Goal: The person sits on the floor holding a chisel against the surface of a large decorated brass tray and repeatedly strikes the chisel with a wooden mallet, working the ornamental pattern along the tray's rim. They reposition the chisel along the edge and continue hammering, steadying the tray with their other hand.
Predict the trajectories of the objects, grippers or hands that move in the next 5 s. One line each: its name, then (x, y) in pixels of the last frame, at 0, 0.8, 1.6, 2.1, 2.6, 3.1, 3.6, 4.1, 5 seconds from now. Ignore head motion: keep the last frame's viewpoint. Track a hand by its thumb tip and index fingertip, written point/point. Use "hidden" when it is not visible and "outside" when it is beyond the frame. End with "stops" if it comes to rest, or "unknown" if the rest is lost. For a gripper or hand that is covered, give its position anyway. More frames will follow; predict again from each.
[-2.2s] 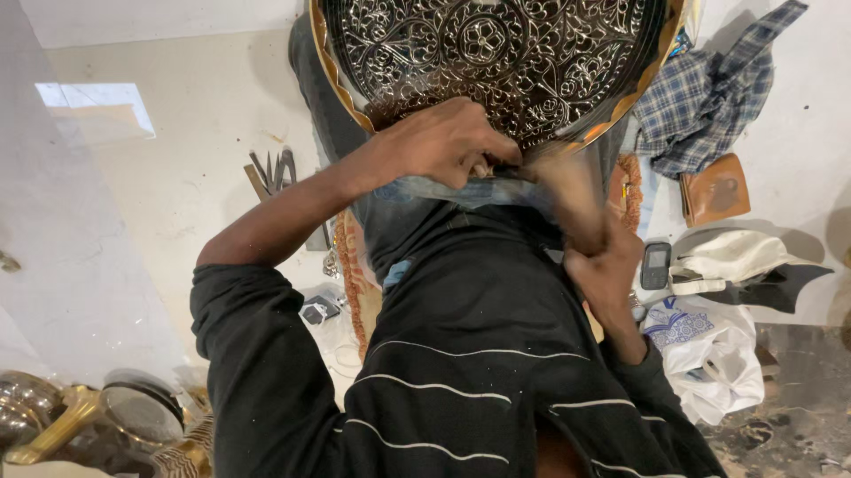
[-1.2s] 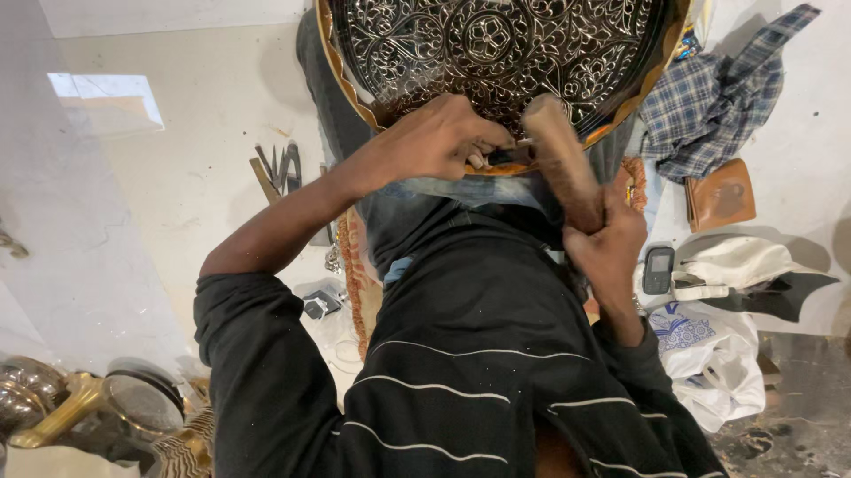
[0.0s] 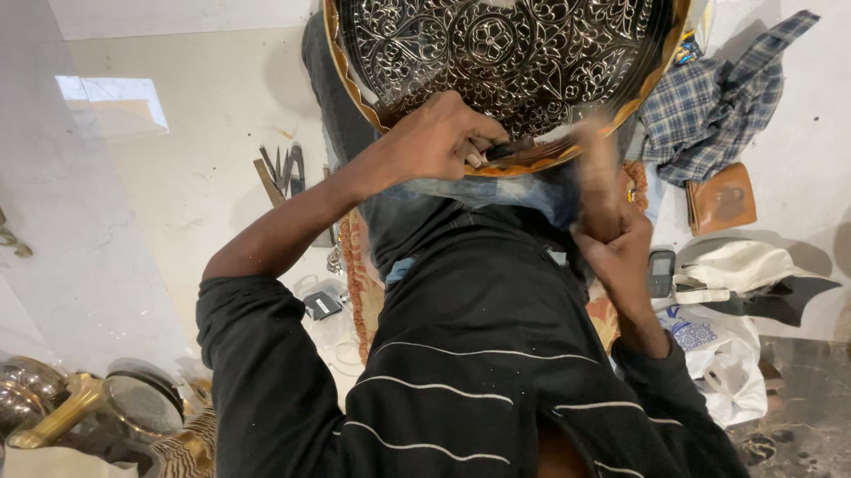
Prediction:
round engraved black and brass tray: (500, 44) (500, 44) (508, 43) (530, 37) (518, 50) (507, 46) stops
small dark metal chisel: (505, 149) (502, 152) (436, 106) (453, 122) (535, 155) (542, 188) (541, 198) (536, 202) (528, 194)
wooden stick mallet: (600, 183) (624, 177) (738, 101) (726, 77) (703, 105) (622, 220) (620, 249) (614, 246) (613, 245)
left hand: (468, 155)/(503, 136) (459, 159)/(496, 140) (449, 137)/(448, 104) (465, 152)/(461, 111) (504, 150)/(549, 133) (508, 173)/(555, 183) (510, 191)/(545, 187) (504, 186)/(538, 191) (492, 181)/(537, 182)
right hand: (578, 230)/(586, 216) (579, 221)/(591, 218) (626, 146)/(667, 125) (623, 143)/(669, 132) (617, 155)/(635, 161) (599, 247)/(629, 255) (606, 257)/(625, 250) (611, 232)/(623, 235) (593, 231)/(610, 231)

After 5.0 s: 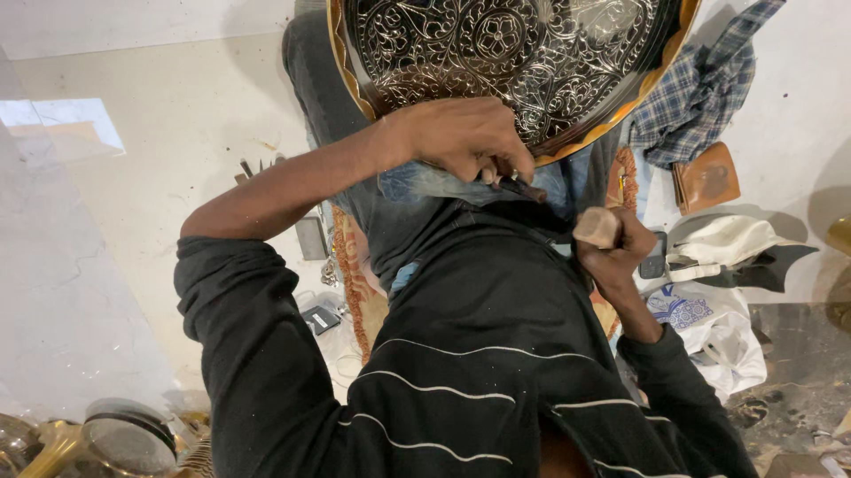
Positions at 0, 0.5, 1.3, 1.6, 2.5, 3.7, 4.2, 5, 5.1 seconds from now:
small dark metal chisel: (520, 189) (522, 192) (517, 189) (518, 191) (511, 185) (499, 162) stops
wooden stick mallet: (601, 231) (579, 235) (612, 245) (583, 220) (621, 232) (571, 193) (593, 186) (564, 209) (610, 201)
left hand: (482, 178)/(528, 175) (484, 179)/(524, 180) (483, 175)/(523, 178) (484, 181)/(523, 181) (482, 176)/(519, 176) (454, 159)/(502, 149) (460, 152)/(508, 140) (452, 153)/(510, 143) (445, 153)/(505, 143)
right hand: (580, 219)/(597, 218) (583, 222)/(596, 218) (583, 213)/(602, 219) (577, 225)/(598, 213) (585, 222)/(598, 206) (569, 221)/(577, 215) (563, 224)/(585, 205) (571, 249)/(580, 230) (573, 247)/(580, 227)

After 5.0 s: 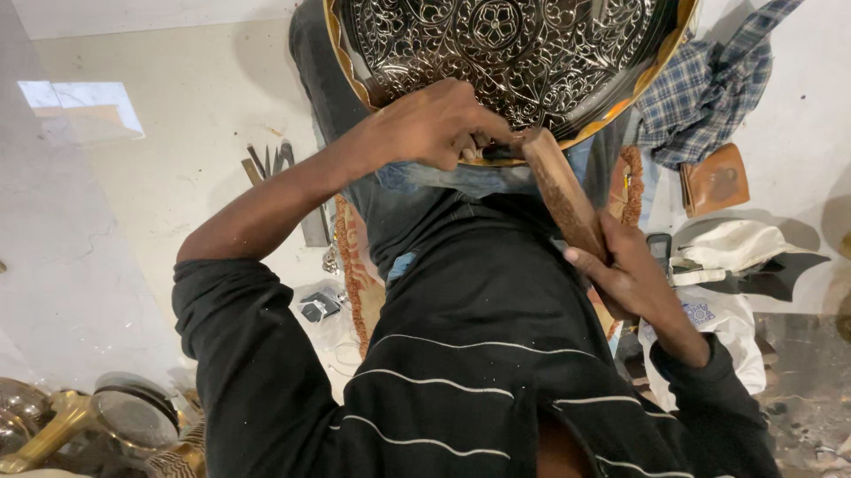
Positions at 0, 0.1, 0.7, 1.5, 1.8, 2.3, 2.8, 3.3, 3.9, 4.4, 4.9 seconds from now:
small dark metal chisel: (501, 153) (502, 152) (501, 153) (495, 147) (493, 142) (490, 138) (489, 135) (488, 134) (487, 138) (541, 144) (544, 163)
wooden stick mallet: (569, 207) (616, 201) (569, 214) (569, 213) (596, 202) (572, 204) (572, 209) (584, 193) (570, 206) (654, 159) (651, 154)
left hand: (458, 146)/(516, 138) (451, 146)/(511, 138) (455, 149)/(506, 135) (452, 143)/(500, 123) (461, 141)/(494, 126) (452, 144)/(487, 125) (456, 140)/(485, 122) (456, 144)/(486, 118) (457, 140)/(479, 121) (514, 151)/(544, 127) (502, 149)/(538, 155)
right hand: (574, 248)/(585, 229) (576, 246)/(584, 227) (575, 250)/(581, 235) (569, 247)/(581, 230) (572, 239)/(575, 228) (567, 237)/(568, 225) (573, 232)/(569, 217) (577, 224)/(565, 215) (580, 221)/(573, 215) (558, 245)/(572, 221) (580, 235)/(601, 216)

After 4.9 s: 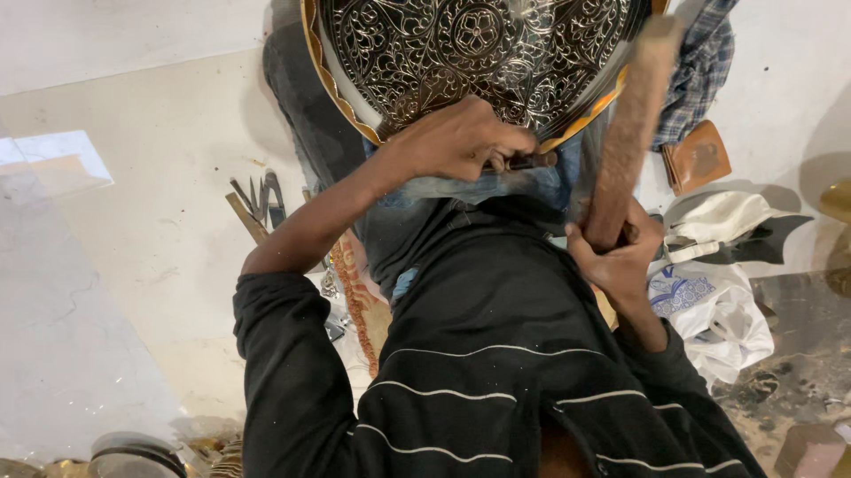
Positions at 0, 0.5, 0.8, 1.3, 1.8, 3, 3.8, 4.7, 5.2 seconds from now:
small dark metal chisel: (528, 161) (534, 176) (529, 176) (528, 178) (514, 178) (507, 183) (500, 177) (483, 168) (476, 163)
wooden stick mallet: (629, 139) (615, 182) (577, 170) (644, 194) (570, 186) (595, 201) (580, 188) (567, 161) (574, 166)
left hand: (485, 152)/(521, 153) (489, 172)/(523, 166) (494, 166)/(524, 165) (486, 171)/(523, 169) (479, 179)/(519, 173) (469, 169)/(506, 173) (457, 162)/(511, 165) (430, 158)/(482, 149) (433, 157)/(475, 147)
right hand: (572, 226)/(590, 205) (578, 237)/(602, 222) (574, 226)/(600, 210) (574, 222)/(604, 207) (567, 229)/(591, 220) (552, 216)/(576, 196) (544, 216)/(568, 208) (536, 216)/(554, 204) (534, 216)/(549, 211)

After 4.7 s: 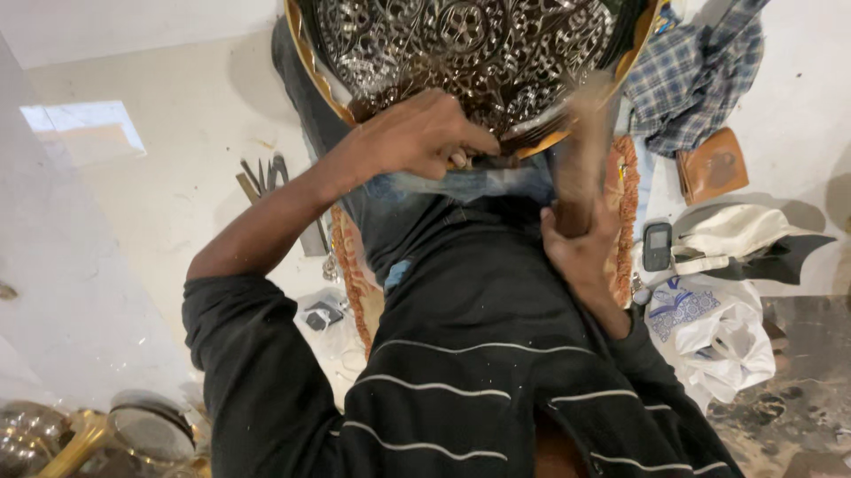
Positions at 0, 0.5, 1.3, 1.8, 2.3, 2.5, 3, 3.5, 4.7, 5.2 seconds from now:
small dark metal chisel: (492, 162) (485, 157) (482, 155) (483, 149) (479, 145) (479, 146) (475, 145) (427, 158) (554, 170) (556, 180)
wooden stick mallet: (582, 159) (589, 165) (536, 154) (583, 150) (554, 155) (625, 148) (533, 159) (698, 66) (667, 199) (635, 226)
left hand: (439, 149)/(492, 143) (443, 148)/(485, 140) (442, 152)/(483, 141) (444, 149)/(483, 133) (434, 150)/(473, 132) (438, 150)/(474, 127) (439, 143)/(470, 128) (439, 178)/(436, 152) (514, 156)/(556, 163) (520, 169)/(557, 179)
right hand: (546, 214)/(565, 203) (544, 214)/(559, 210) (545, 222)/(556, 201) (548, 220)/(561, 204) (542, 214)/(556, 199) (547, 217)/(563, 201) (551, 226)/(564, 205) (581, 148)/(611, 125) (617, 226)/(635, 225) (631, 237)/(648, 245)

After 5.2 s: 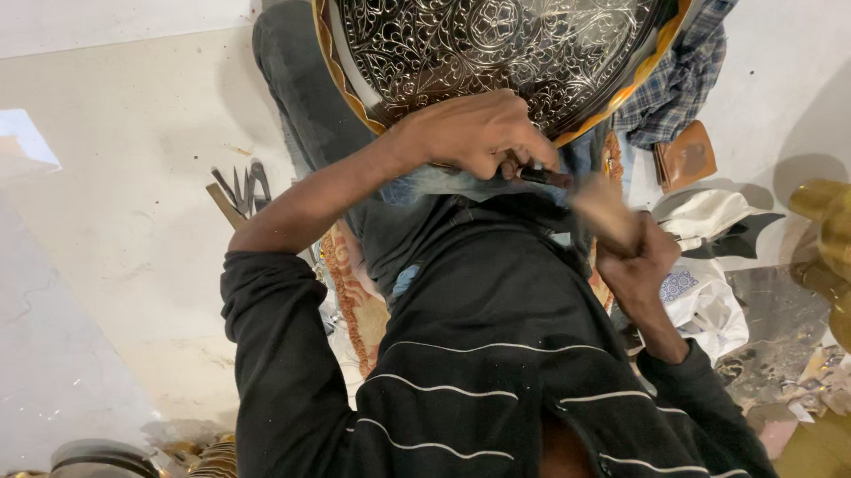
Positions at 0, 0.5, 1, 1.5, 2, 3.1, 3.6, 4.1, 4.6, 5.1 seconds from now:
small dark metal chisel: (543, 177) (539, 183) (532, 185) (532, 185) (526, 181) (506, 160) (496, 154) (485, 145) (481, 141) (479, 140)
wooden stick mallet: (608, 216) (622, 222) (591, 215) (610, 221) (580, 209) (592, 190) (590, 165) (549, 163) (603, 146) (556, 152)
left hand: (507, 167)/(545, 175) (506, 173)/(544, 177) (504, 178)/(536, 180) (498, 178)/(525, 172) (496, 172)/(499, 163) (468, 152)/(507, 146) (441, 148)/(495, 139) (436, 147)/(478, 134) stops
right hand: (605, 227)/(621, 234) (603, 224)/(620, 232) (599, 229)/(615, 238) (587, 230)/(600, 235) (579, 234)/(595, 226) (566, 221)/(580, 218) (565, 212)/(577, 205) (568, 215)/(566, 192) (555, 201)/(569, 193) (550, 202)/(564, 188)

